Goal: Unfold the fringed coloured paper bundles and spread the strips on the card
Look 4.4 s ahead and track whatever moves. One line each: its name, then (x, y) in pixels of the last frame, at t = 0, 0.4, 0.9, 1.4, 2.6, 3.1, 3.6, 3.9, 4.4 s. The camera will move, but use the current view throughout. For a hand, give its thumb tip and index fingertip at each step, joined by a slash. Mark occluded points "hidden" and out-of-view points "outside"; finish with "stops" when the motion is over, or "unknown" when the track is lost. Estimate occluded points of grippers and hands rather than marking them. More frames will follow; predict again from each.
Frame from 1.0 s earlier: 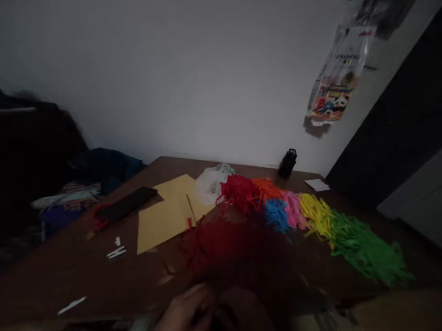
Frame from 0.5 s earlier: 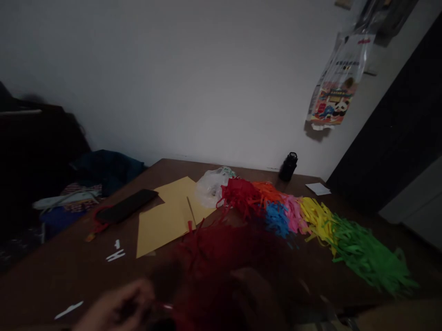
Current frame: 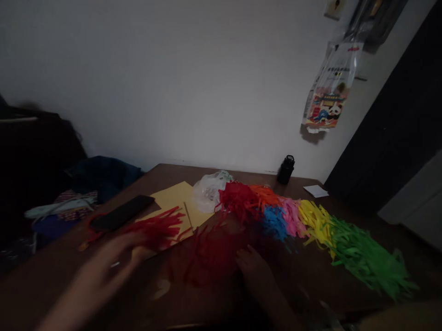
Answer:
red fringed paper sheet: (231, 253) (232, 269) (233, 269) (228, 268) (222, 271) (227, 272) (221, 270) (224, 269) (225, 280)
left hand: (161, 261)/(168, 245) (207, 278)/(225, 266) (219, 297)/(238, 284) (215, 263)/(219, 263) (217, 281)/(220, 285) (208, 267)/(211, 268) (206, 265)/(211, 261) (219, 276)/(221, 274) (209, 279)/(214, 286)
right hand: (241, 264)/(233, 262) (250, 287)/(241, 288) (251, 285)/(239, 286) (244, 259)/(241, 263) (230, 279)/(226, 279) (250, 270)/(246, 274) (227, 275)/(227, 278) (229, 274)/(226, 275) (241, 277)/(238, 282)

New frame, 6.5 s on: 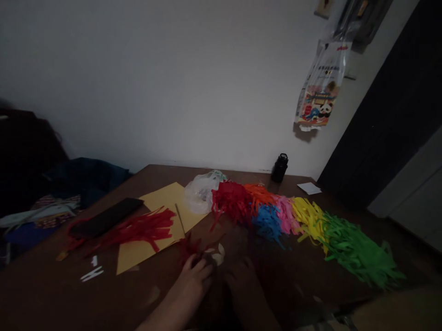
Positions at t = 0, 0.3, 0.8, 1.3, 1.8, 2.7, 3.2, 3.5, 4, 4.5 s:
red fringed paper sheet: (219, 272) (220, 269) (217, 279) (208, 259) (222, 251) (221, 248) (221, 246) (216, 245) (214, 248) (212, 251)
left hand: (211, 279)/(212, 287) (215, 276)/(219, 279) (217, 285)/(210, 296) (204, 256)/(205, 263) (202, 208)/(204, 213) (209, 195)/(205, 198) (211, 229)/(211, 230) (212, 235)/(213, 238) (213, 240)/(212, 245) (214, 241)/(213, 248)
right hand: (227, 278)/(221, 279) (221, 275)/(219, 275) (222, 279)/(220, 286) (203, 266)/(201, 257) (210, 247)/(211, 245) unknown

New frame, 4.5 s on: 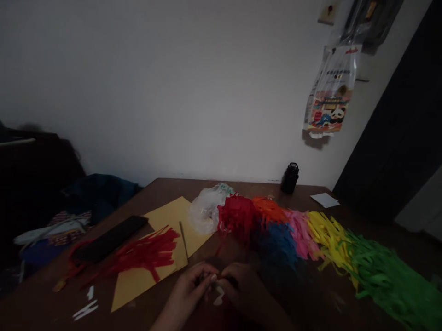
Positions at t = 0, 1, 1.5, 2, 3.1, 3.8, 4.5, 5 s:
orange fringed paper bundle: (268, 211) (268, 211) (268, 211) (266, 208) (273, 212) (274, 213) (255, 211) (259, 233)
left hand: (220, 273)/(219, 279) (194, 267)/(189, 274) unknown
right hand: (222, 282)/(221, 289) (217, 285)/(217, 275) (228, 271)/(227, 253) (276, 214)/(270, 213) (293, 216)/(287, 220) (284, 218)/(278, 213) (295, 217)/(292, 210) (262, 237)/(263, 228)

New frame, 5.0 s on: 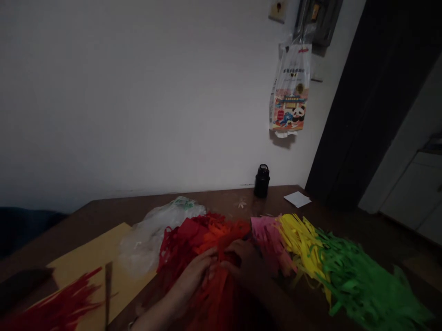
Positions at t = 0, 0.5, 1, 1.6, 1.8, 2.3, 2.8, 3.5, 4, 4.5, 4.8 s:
right hand: (223, 266)/(223, 255) (227, 261)/(224, 259) (230, 258)/(226, 263) (230, 258)/(228, 265) (234, 253)/(231, 258) (228, 262)/(226, 262) (235, 254)/(233, 257) (234, 250)/(231, 256) (232, 253)/(230, 261) (229, 255)/(229, 261) (234, 252)/(230, 260)

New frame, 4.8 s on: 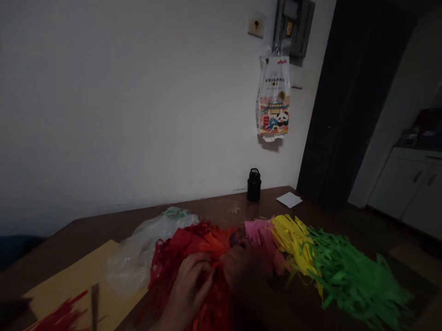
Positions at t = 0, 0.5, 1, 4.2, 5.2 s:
orange fringed paper bundle: (217, 265) (223, 262) (224, 260) (200, 254) (200, 254)
left hand: (209, 272)/(209, 276) (204, 269)/(204, 276) (206, 259)/(208, 256) outside outside
right hand: (227, 258)/(224, 267) (242, 244)/(237, 245) (250, 235)/(244, 239) outside outside

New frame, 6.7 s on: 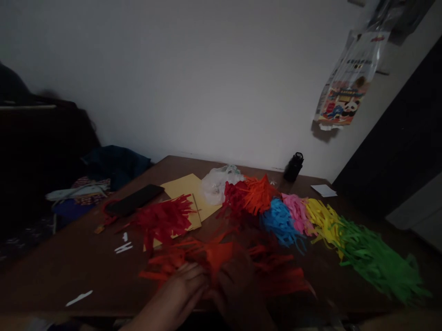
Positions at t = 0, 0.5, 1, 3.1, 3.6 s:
orange fringed paper sheet: (220, 263) (222, 272) (225, 274) (217, 275) (222, 270)
left hand: (203, 286)/(205, 300) (201, 293)/(216, 275) (207, 282)/(218, 279) (176, 264)/(188, 255) (222, 270)/(223, 277)
right hand: (212, 286)/(216, 284) (239, 272)/(229, 268) (241, 274)/(236, 278) (249, 264)/(237, 266) (229, 281)/(225, 284)

